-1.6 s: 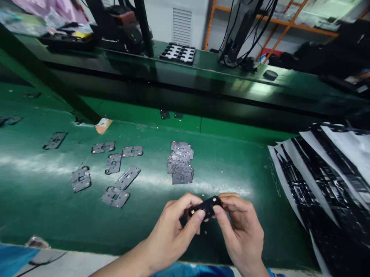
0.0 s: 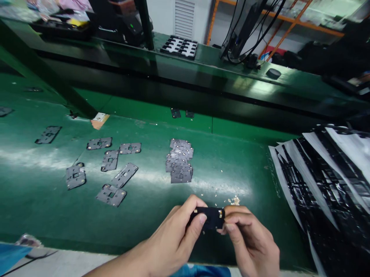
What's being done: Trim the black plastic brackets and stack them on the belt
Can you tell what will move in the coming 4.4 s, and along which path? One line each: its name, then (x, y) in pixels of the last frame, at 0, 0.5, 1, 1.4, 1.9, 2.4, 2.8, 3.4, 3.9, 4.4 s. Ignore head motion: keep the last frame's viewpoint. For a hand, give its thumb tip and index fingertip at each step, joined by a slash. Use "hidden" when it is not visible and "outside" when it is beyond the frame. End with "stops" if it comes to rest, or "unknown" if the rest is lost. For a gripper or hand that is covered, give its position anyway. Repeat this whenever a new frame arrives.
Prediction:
black plastic bracket: (209, 218) (208, 212) (206, 212) (209, 208) (209, 201) (208, 203) (208, 208) (204, 211) (205, 215) (200, 213)
left hand: (205, 214)/(206, 222) (195, 201)/(193, 222) (193, 200)/(190, 218) (194, 209)/(195, 221) (201, 203)/(201, 219) (201, 202)/(199, 218) (200, 207)/(198, 225) (193, 201)/(190, 222) (193, 203)/(190, 224) (187, 199)/(181, 225)
right hand: (229, 221)/(226, 223) (213, 219)/(212, 211) (211, 217)/(209, 210) (216, 214)/(214, 203) (222, 205)/(214, 195) (219, 202)/(211, 198) (220, 203)/(210, 204) (214, 208)/(206, 206) (214, 214)/(206, 210) (208, 212)/(202, 208)

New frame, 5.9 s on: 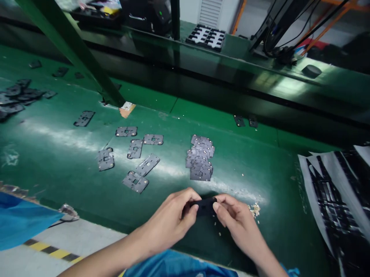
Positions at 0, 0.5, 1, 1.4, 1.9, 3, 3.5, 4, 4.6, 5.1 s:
black plastic bracket: (205, 207) (210, 184) (204, 175) (209, 173) (210, 176) (201, 185) stops
black plastic bracket: (239, 121) (239, 121) (239, 121) (239, 121) (281, 110) (204, 210) (202, 235) (201, 220) (214, 214) (200, 215)
black plastic bracket: (253, 122) (253, 122) (253, 122) (271, 117) (254, 125) (235, 238) (199, 243) (196, 223) (172, 194) (166, 187)
left hand: (197, 204)/(199, 209) (203, 182)/(202, 185) (198, 177)/(200, 180) (206, 180)/(206, 161) (214, 176)/(211, 152) unknown
right hand: (216, 200)/(212, 206) (231, 166)/(228, 170) (231, 167)/(228, 170) (253, 120)/(263, 115) (245, 125)/(249, 120) (207, 217)/(201, 199) (215, 229)/(209, 218) (212, 220)/(204, 220) (217, 220)/(214, 216) (209, 223)/(208, 220)

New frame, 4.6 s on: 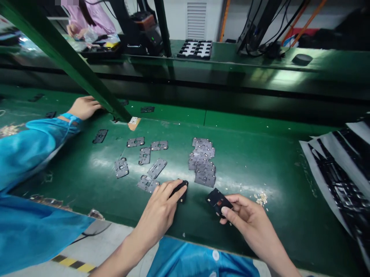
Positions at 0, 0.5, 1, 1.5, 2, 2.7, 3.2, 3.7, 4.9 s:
black plastic bracket: (220, 203) (207, 206) (223, 209) (226, 210) (226, 209) (224, 206) (223, 209) (225, 205) (228, 196)
black plastic bracket: (181, 191) (175, 185) stops
left hand: (170, 197)/(187, 187) (211, 211)/(219, 212) (220, 208)/(215, 223) (224, 211)/(221, 226) (223, 211)/(222, 225) (213, 196)/(213, 216) (211, 194)/(210, 213) (215, 204)/(215, 216) (217, 195)/(221, 208)
right hand: (222, 207)/(221, 206) (216, 210)/(215, 209) (238, 211)/(239, 202) (243, 215)/(238, 210) (243, 213)/(236, 211) (236, 215)/(237, 215) (237, 220)/(236, 221) (239, 211)/(243, 211) (240, 196)/(235, 192)

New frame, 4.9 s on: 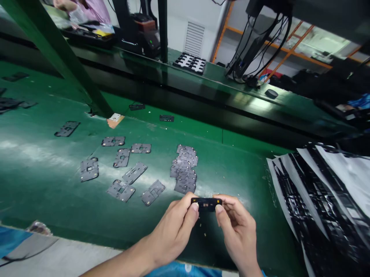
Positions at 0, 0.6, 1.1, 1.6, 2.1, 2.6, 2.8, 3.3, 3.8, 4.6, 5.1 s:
black plastic bracket: (206, 204) (212, 203) (211, 201) (212, 207) (205, 210) (197, 210) (196, 209) (189, 211) (188, 209) (186, 210) (183, 190)
left hand: (196, 203)/(198, 217) (187, 214)/(193, 225) (201, 208)/(205, 200) (201, 204)/(198, 220) (198, 204)/(197, 220) (195, 199)/(192, 218) (194, 198)/(190, 218) (193, 200)/(185, 213) (189, 200)/(183, 215) (186, 207)/(186, 219) (178, 192)/(181, 182)
right hand: (217, 204)/(213, 201) (223, 201)/(221, 201) (223, 198)/(221, 199) (223, 201)/(222, 209) (218, 203)/(221, 213) (214, 206)/(216, 213) (214, 207)/(216, 214) (209, 211)/(209, 212) (208, 208)/(207, 210) (199, 210)/(202, 218) (208, 212)/(203, 212)

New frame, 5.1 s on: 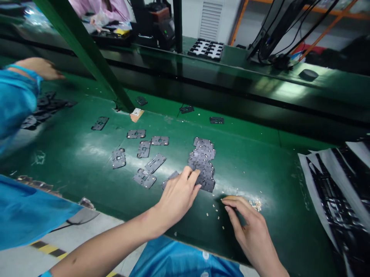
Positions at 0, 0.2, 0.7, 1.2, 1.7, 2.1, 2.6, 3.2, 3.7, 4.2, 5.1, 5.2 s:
black plastic bracket: (203, 182) (208, 186) (203, 167) stops
black plastic bracket: (171, 180) (171, 180) (171, 180) (171, 180) (171, 180) (171, 180) (171, 180) (164, 176) (159, 173) (164, 179) stops
black plastic bracket: (217, 120) (217, 120) (217, 120) (217, 120) (217, 120) (217, 120) (240, 121) (272, 165) (297, 207) (364, 235) (250, 202) (247, 200)
stack of black plastic brackets: (202, 162) (202, 162) (205, 166) (205, 167) (203, 168) (203, 166) (205, 152) stops
pile of small beige scraps: (256, 205) (256, 205) (256, 205) (256, 205) (256, 205) (256, 205) (256, 205) (256, 205) (256, 205) (275, 210) hidden hidden
left hand: (196, 184)/(199, 174) (206, 183)/(206, 164) (215, 177)/(216, 157) (208, 152)/(201, 134) (220, 183)/(215, 156) (219, 171)/(212, 148) (217, 155)/(211, 136) (212, 165)/(215, 156) (180, 192)/(185, 172) (274, 228)/(268, 195) (233, 196)/(229, 208) (235, 197)/(226, 205)
right hand: (227, 207)/(221, 206) (226, 204)/(221, 202) (209, 167)/(213, 149) (208, 153)/(216, 139) (226, 155)/(229, 142) (229, 132)/(232, 123) (232, 124)/(234, 118) (255, 171)/(241, 168) (274, 203)/(268, 199) (310, 220)/(301, 208) (247, 208)/(248, 199) (246, 208)/(246, 205)

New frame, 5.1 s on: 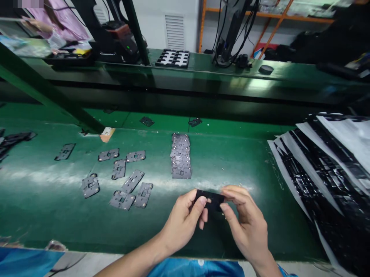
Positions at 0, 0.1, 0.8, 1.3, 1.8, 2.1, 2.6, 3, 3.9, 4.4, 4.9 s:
black plastic bracket: (210, 201) (208, 199) (209, 207) (197, 206) (174, 190) (185, 198) (198, 205) (199, 206) (201, 209) stops
left hand: (208, 196)/(207, 208) (208, 196)/(204, 207) (215, 206)/(211, 215) (203, 203)/(204, 206) (192, 193)/(183, 210) (200, 202)/(189, 218) (207, 209)/(198, 224) (209, 209)/(199, 225) (211, 211)/(202, 227) stops
right hand: (223, 204)/(221, 196) (222, 204)/(221, 202) (225, 196)/(222, 198) (210, 130)/(212, 130) (207, 173)/(202, 170) (220, 199)/(213, 200) (227, 205)/(217, 203) (228, 206)/(219, 206) (230, 206)/(219, 204) (228, 205)/(221, 207) (231, 206)/(226, 209)

